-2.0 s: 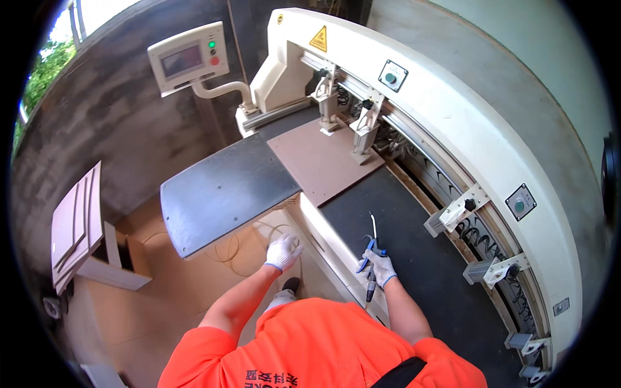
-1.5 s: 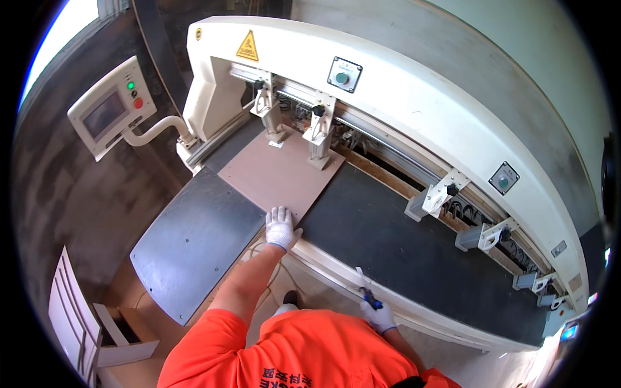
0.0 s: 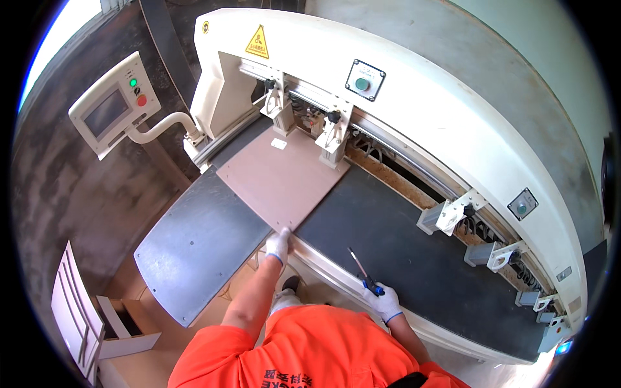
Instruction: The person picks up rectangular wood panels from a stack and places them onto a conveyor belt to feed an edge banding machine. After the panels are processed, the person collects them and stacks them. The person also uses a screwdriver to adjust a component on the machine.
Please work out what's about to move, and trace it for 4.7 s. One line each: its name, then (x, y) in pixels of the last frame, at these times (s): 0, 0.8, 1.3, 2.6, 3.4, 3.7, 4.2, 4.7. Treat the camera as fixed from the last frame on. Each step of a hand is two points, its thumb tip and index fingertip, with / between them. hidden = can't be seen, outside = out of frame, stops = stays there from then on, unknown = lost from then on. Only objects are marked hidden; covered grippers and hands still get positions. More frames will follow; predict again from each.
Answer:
blue air blow gun with metal nozzle: (370, 283) (295, 258) (338, 217) (407, 336) (396, 285) (395, 286) (396, 285) (388, 290)
left hand: (286, 228)/(289, 238) (248, 227)/(237, 201) (254, 210)/(248, 181) (314, 228)/(307, 198) (292, 236)/(290, 217) (294, 233)/(289, 218) stops
right hand: (362, 291)/(369, 290) (296, 267)/(301, 263) (329, 222)/(336, 218) (395, 327)/(390, 334) (391, 287)/(389, 291) (390, 287)/(388, 291) (390, 286)/(387, 291) (382, 292)/(383, 296)

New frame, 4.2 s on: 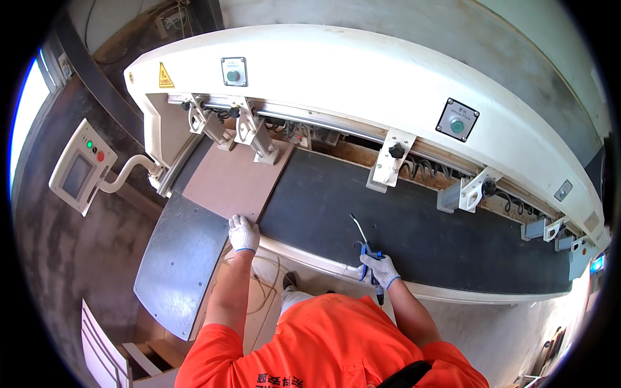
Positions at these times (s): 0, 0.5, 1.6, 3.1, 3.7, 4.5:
pinkish-brown wood panel: (238, 178) (237, 179) (236, 178) (233, 180) (229, 180) (240, 195)
blue air blow gun with metal nozzle: (369, 253) (361, 261) (365, 258) (349, 269) (326, 262) (312, 234)
left hand: (256, 227)/(243, 219) (256, 227)/(243, 220) (256, 227)/(244, 219) (256, 229)/(244, 219) (256, 231)/(245, 220) (254, 254)/(252, 226)
right hand: (362, 256)/(363, 262) (355, 265)/(359, 268) (356, 262)/(358, 268) (341, 275)/(342, 277) (320, 267)/(322, 270) (302, 237)/(308, 239)

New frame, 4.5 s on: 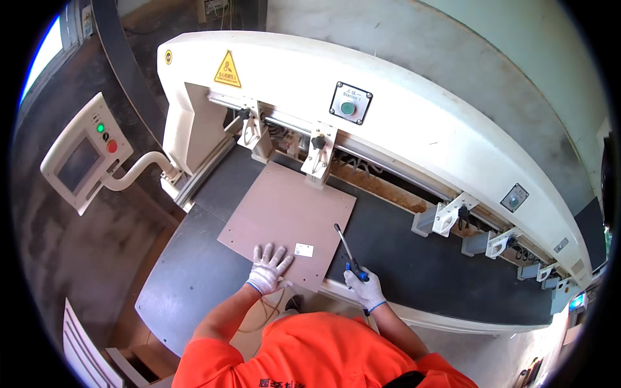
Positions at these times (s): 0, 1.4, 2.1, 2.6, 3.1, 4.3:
pinkish-brown wood panel: (288, 224) (279, 204) stops
blue air blow gun with metal nozzle: (356, 270) (426, 337) (368, 314) (351, 342) (342, 372) (411, 293)
left hand: (291, 284)/(291, 256) (278, 259)/(273, 225) (310, 292)/(295, 273) outside outside (345, 383)/(337, 384)
right hand: (348, 273)/(350, 274) (418, 332)/(412, 338) (363, 325)/(367, 322) (360, 350)/(364, 340) (351, 374)/(354, 368) (405, 300)/(410, 301)

